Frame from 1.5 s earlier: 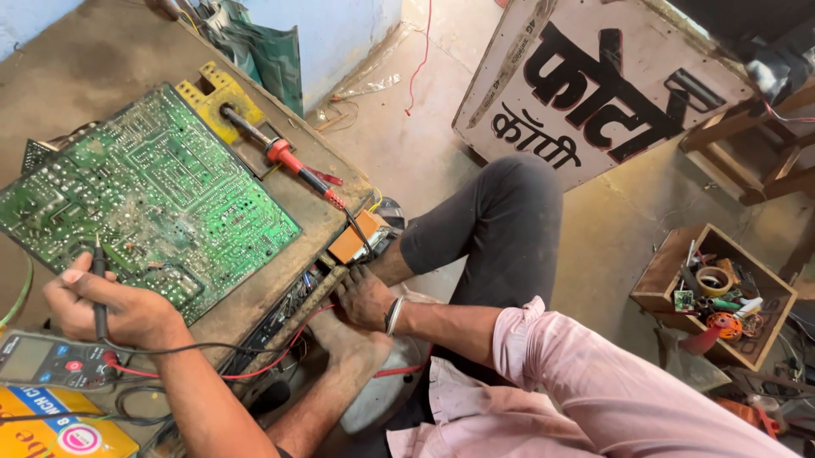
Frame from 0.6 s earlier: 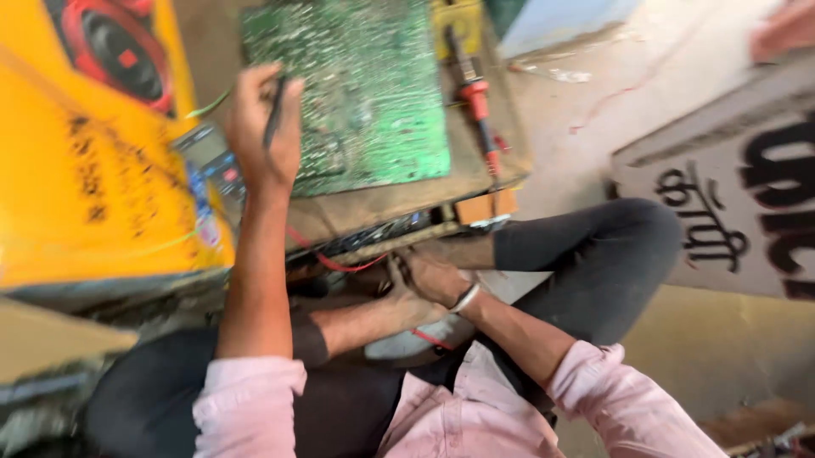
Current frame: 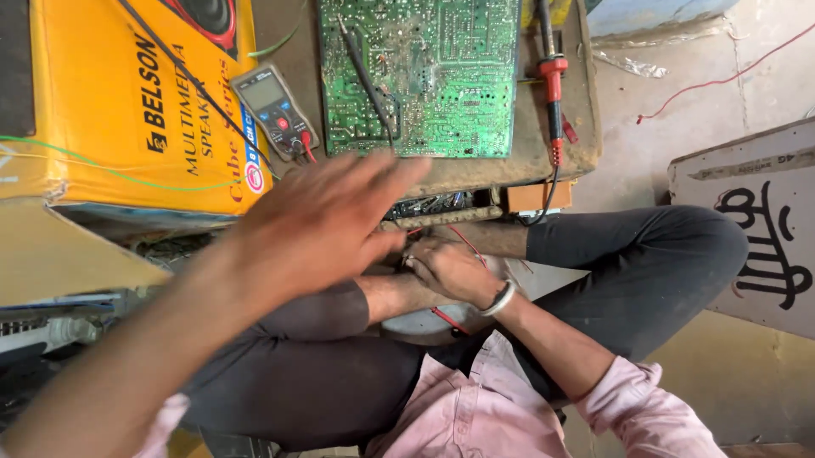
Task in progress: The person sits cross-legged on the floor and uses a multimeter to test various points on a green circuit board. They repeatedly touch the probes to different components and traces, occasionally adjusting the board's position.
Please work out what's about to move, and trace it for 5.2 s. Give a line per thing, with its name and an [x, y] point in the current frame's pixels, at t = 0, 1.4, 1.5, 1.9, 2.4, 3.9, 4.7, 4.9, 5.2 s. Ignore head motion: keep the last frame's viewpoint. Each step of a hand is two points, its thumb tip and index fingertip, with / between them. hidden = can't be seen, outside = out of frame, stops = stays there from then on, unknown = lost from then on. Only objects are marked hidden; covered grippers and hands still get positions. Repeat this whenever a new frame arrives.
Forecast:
red multimeter probe: [447, 318] [447, 318] [447, 318] [447, 318] [447, 318] [641, 198] [700, 214] [730, 122] hidden
left hand: [385, 243]/[407, 163] [330, 321]/[360, 303] [325, 331]/[351, 319] [314, 344]/[338, 335] [317, 337]/[350, 315] [325, 342]/[358, 312] [337, 351]/[365, 322] [342, 349]/[363, 326] [338, 347]/[367, 318]
right hand: [411, 267]/[411, 256] [425, 235]/[445, 213] [424, 233]/[444, 212] [419, 226]/[442, 206] [465, 316]/[472, 305] [633, 235]/[626, 262] [651, 251]/[644, 272] [641, 175]/[632, 186] [607, 118]/[610, 126]

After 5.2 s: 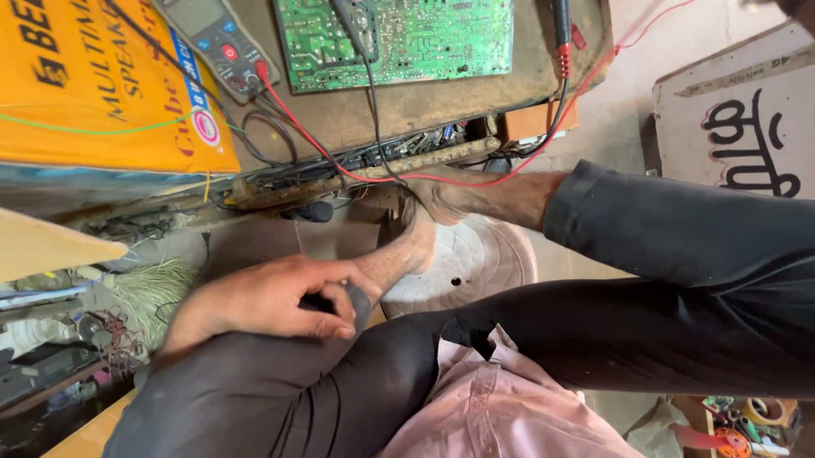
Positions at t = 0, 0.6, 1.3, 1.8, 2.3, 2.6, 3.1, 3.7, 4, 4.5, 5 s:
left hand: [343, 336]/[371, 297] [341, 339]/[362, 318] [359, 322]/[387, 301] [441, 282]/[455, 279] [274, 227]/[316, 206] [252, 219]/[283, 195] [302, 248]/[289, 205] [352, 284]/[336, 225] [363, 289]/[356, 233] [376, 293]/[368, 231] [402, 299]/[421, 226]

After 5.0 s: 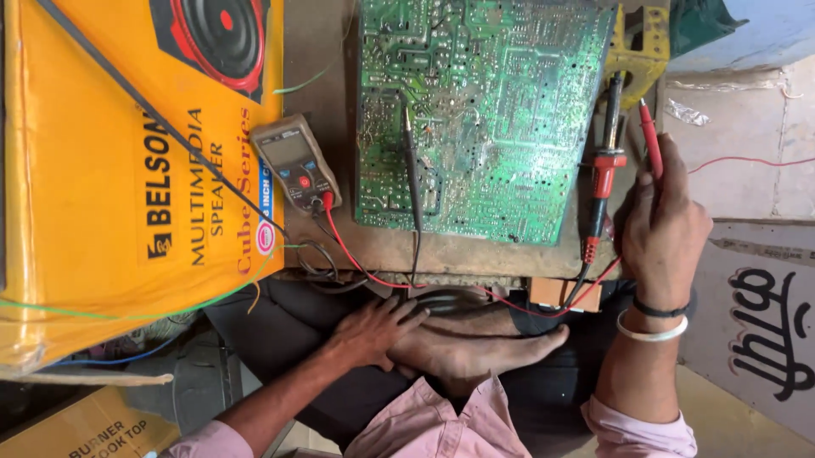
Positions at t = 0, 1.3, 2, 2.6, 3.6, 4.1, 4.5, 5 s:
red multimeter probe: [651, 142] [680, 148] [655, 130] [670, 143] [740, 271] [635, 261] [581, 256] [537, 257]
left hand: [385, 371]/[423, 311] [340, 329]/[313, 289] [353, 331]/[291, 279] [362, 337]/[296, 278] [393, 354]/[385, 299] [417, 369]/[420, 313] [415, 373]/[417, 315] [439, 302]/[462, 290]
right hand: [647, 172]/[662, 136] [661, 187]/[657, 176] [655, 166]/[663, 127] [655, 179]/[657, 138] [756, 312]/[764, 248] [675, 299]/[638, 248] [563, 289]/[561, 261] [509, 253]/[515, 249]

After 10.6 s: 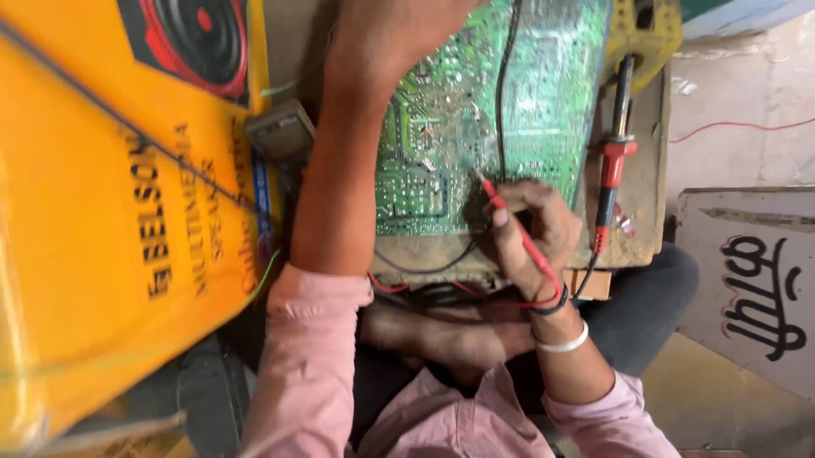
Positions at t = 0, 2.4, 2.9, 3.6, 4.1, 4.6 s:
red multimeter probe: [516, 232] [541, 209] [536, 211] [542, 214] [545, 225] [542, 213]
right hand: [499, 200]/[510, 189] [523, 188]/[526, 181] [522, 189]/[523, 183] [527, 191]/[530, 185] [534, 201]/[535, 193] [531, 182]/[548, 168]

